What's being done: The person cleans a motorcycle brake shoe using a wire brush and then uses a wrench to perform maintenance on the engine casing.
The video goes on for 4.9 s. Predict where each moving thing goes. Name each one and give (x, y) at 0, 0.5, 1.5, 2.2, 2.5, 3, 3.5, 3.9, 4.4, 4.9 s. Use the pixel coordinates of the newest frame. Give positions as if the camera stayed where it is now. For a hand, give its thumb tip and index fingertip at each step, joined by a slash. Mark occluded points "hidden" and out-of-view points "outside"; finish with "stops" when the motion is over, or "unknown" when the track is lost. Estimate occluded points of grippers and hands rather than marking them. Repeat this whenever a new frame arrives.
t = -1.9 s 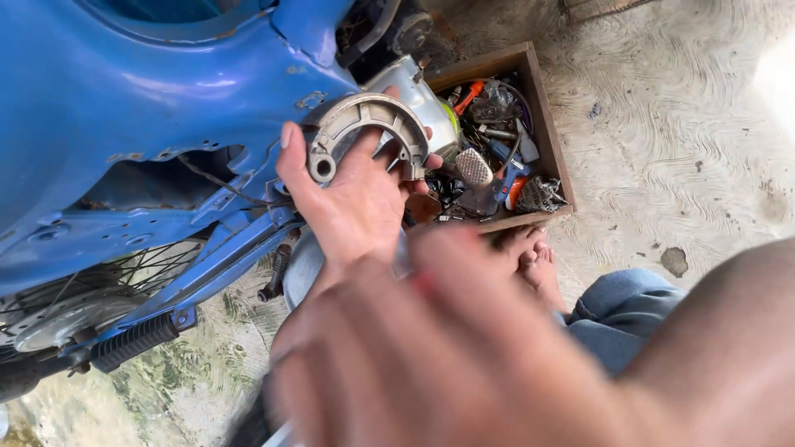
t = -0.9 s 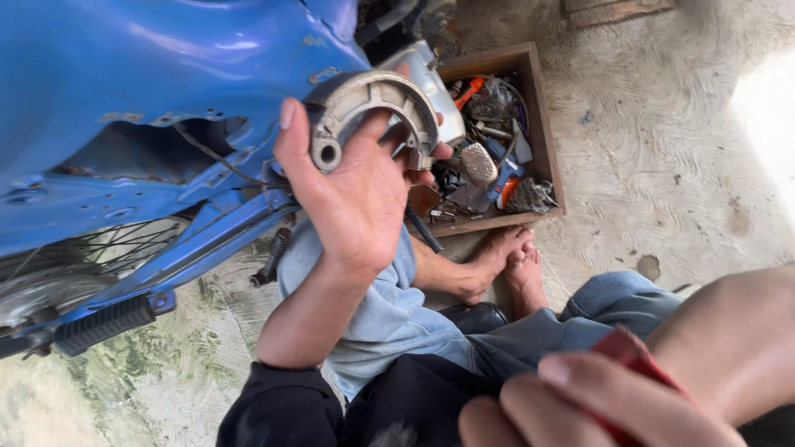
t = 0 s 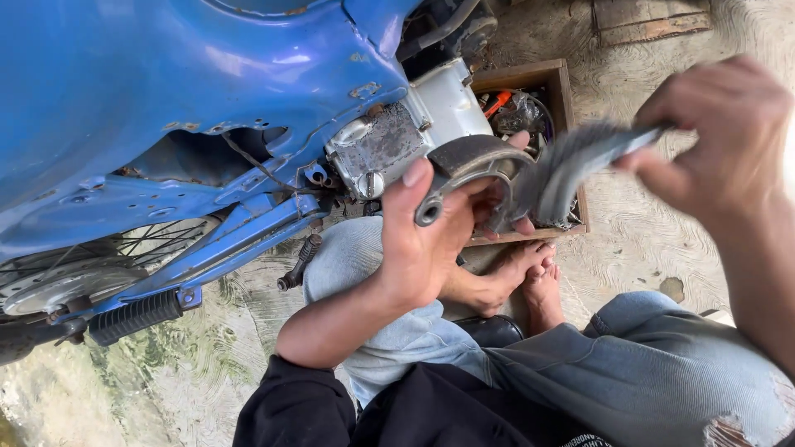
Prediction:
curved metal brake shoe: (478, 159) (486, 159) (470, 176) (481, 185) (491, 196) (520, 203) (532, 218) (546, 214) (526, 192) (527, 195)
wire brush with red handle: (578, 161) (610, 167) (579, 186) (587, 161) (598, 163) (597, 215) (601, 206) (614, 249) (618, 193) (597, 252)
left hand: (414, 166)/(524, 141) (412, 169)/(526, 136) (404, 219)/(507, 131) (423, 232)/(517, 119) (462, 254)/(525, 147) (525, 263)/(545, 162) (516, 255)/(544, 158) (530, 256)/(538, 162) (537, 245)/(505, 145) (534, 249)/(507, 157)
right hand: (602, 163)/(648, 135) (625, 161)/(648, 133) (599, 184)/(634, 139) (603, 172)/(645, 129) (615, 173)/(650, 131) (614, 216)/(660, 152) (623, 214)/(668, 153) (626, 273)/(667, 190) (613, 209)/(702, 153) (592, 275)/(673, 201)

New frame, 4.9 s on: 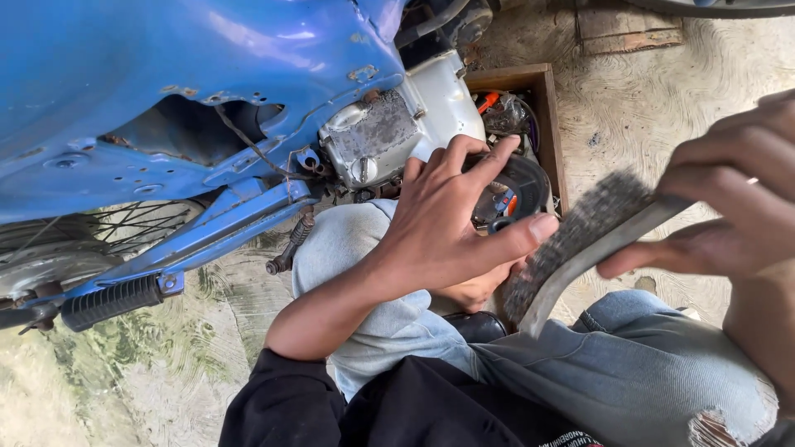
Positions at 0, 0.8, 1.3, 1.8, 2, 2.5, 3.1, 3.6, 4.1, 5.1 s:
curved metal brake shoe: (529, 184) (532, 182) (534, 185) (538, 199) (538, 203) (519, 182) (501, 182) (495, 177) (488, 161) (464, 152)
wire brush with red handle: (590, 245) (627, 230) (670, 193) (601, 235) (628, 228) (635, 156) (634, 144) (606, 209) (598, 157) (595, 173)
left hand: (538, 235)/(507, 147) (538, 236)/(513, 148) (532, 228)/(519, 152) (521, 215)/(528, 160) (521, 220)/(533, 163) (489, 193)/(531, 151) (454, 181)/(543, 173) (440, 167)/(499, 155) (426, 161)/(493, 163) (370, 162)/(491, 137)
right hand: (585, 267)/(665, 196) (651, 244)/(684, 190) (689, 268)/(750, 212) (617, 258)/(701, 180) (653, 230)/(715, 179) (638, 194)/(715, 137) (635, 178)/(709, 126) (619, 210)/(679, 152) (601, 180)/(663, 135) (604, 191)/(663, 145)

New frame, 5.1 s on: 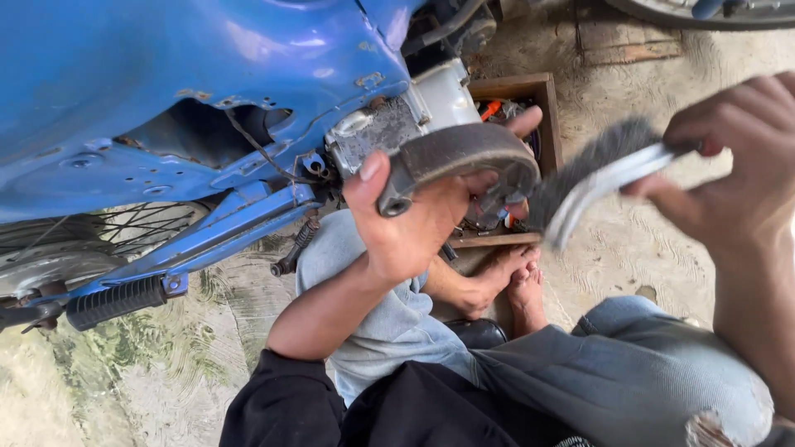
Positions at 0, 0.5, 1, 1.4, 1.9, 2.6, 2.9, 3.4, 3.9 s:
curved metal brake shoe: (470, 149) (481, 153) (471, 148) (499, 177) (505, 169) (529, 190) (525, 188) (506, 173) (505, 172)
wire brush with red handle: (596, 174) (577, 187) (575, 212) (569, 200) (601, 189) (580, 232) (589, 229) (620, 175) (594, 177)
left hand: (377, 158)/(497, 134) (395, 163)/(506, 131) (381, 162)/(496, 133) (450, 212)/(523, 144) (445, 161)/(532, 150) (498, 222)/(537, 181) (492, 212)/(525, 176) (455, 171)/(504, 165) (459, 175)/(541, 150)
right hand: (605, 191)/(663, 147) (585, 202)/(639, 152) (585, 211)/(641, 160) (583, 208)/(647, 159) (609, 192)/(688, 148) (596, 244)/(665, 175) (607, 241)/(676, 180) (623, 195)/(703, 144) (605, 195)/(676, 148)

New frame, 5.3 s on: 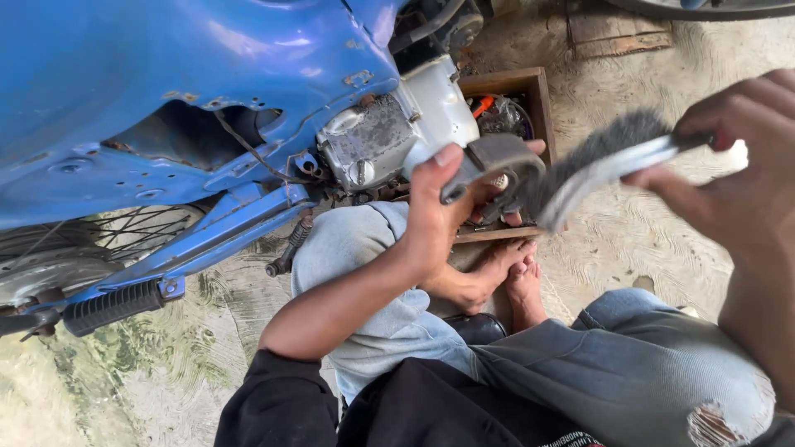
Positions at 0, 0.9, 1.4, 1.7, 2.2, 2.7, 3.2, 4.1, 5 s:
curved metal brake shoe: (501, 159) (530, 195) (535, 199) (542, 206) (540, 205) (523, 193) (510, 181) (440, 137) (456, 151)
wire brush with red handle: (600, 161) (620, 185) (613, 197) (614, 212) (605, 238) (629, 155) (605, 174) (598, 186) (586, 207)
left hand: (451, 154)/(531, 149) (489, 173)/(542, 186) (503, 186)/(542, 200) (520, 198)/(538, 214) (505, 185)/(529, 230) (481, 172)/(538, 187) (459, 168)/(528, 179) (345, 142)/(469, 117) (369, 164)/(481, 127)
right hand: (613, 177)/(679, 140) (638, 207)/(691, 145) (630, 218)/(683, 157) (629, 241)/(690, 164) (622, 238)/(677, 167) (646, 173)/(706, 132) (618, 188)/(673, 145) (615, 191)/(668, 148) (598, 203)/(649, 160)

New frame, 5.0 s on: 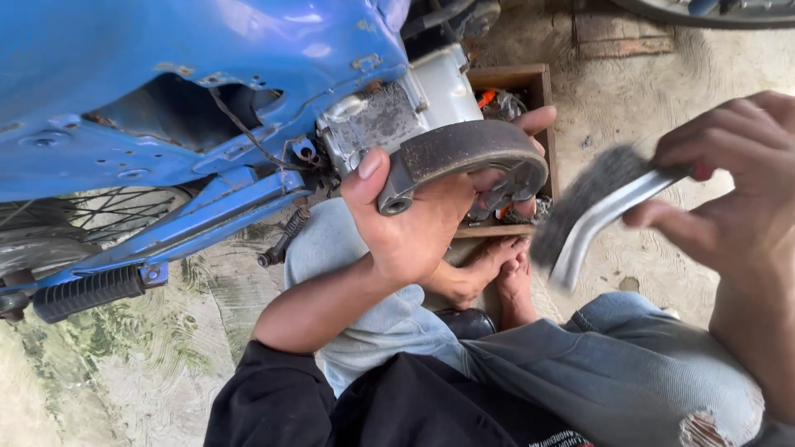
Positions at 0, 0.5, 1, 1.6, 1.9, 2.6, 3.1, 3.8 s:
curved metal brake shoe: (472, 147) (472, 143) (484, 154) (479, 145) (484, 153) (466, 155) (479, 157) (497, 184)
wire brush with red handle: (594, 209) (608, 148) (572, 229) (611, 138) (569, 235) (607, 186) (615, 179) (604, 218)
left hand: (379, 156)/(498, 122) (387, 155)/(500, 122) (395, 156)/(512, 141) (400, 152)/(514, 134) (400, 154)/(511, 137) (378, 160)/(508, 136) (395, 158)/(515, 140) (420, 175)/(529, 155)
right hand: (608, 205)/(661, 163) (612, 167)/(670, 136) (599, 235)/(640, 183) (619, 159)/(681, 132) (598, 238)/(639, 182) (620, 205)/(675, 155) (625, 190)/(668, 146) (616, 238)/(656, 179)

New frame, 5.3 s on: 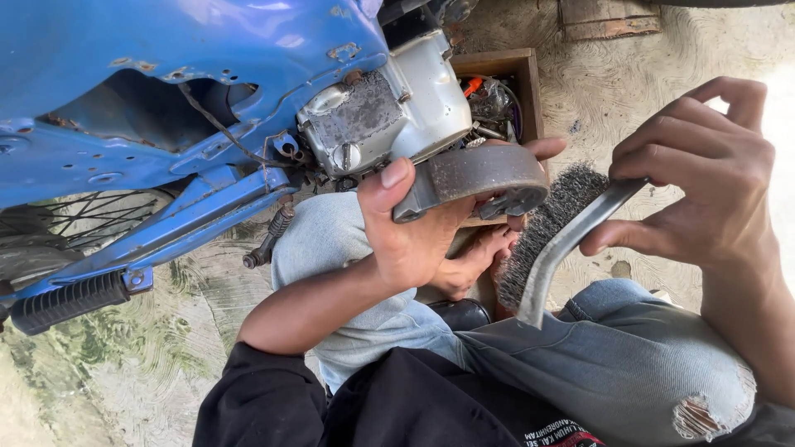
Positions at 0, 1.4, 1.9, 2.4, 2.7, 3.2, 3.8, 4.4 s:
curved metal brake shoe: (478, 173) (491, 162) (489, 160) (480, 157) (481, 151) (477, 155) (481, 172) (514, 205)
wire brush with red handle: (559, 236) (602, 215) (566, 266) (575, 233) (577, 229) (569, 252) (560, 276) (612, 236)
left hand: (398, 166)/(515, 145) (408, 157)/(501, 149) (409, 159)/(502, 150) (402, 149)/(522, 146) (399, 144)/(508, 150) (392, 148)/(509, 141) (403, 161)/(527, 152) (454, 196)/(558, 186)
right hand: (576, 246)/(620, 183) (618, 232)/(654, 163) (582, 278)/(615, 207) (595, 253)/(615, 182) (599, 239)/(618, 170) (580, 255)/(616, 190) (571, 298)/(605, 224) (620, 269)/(694, 178)

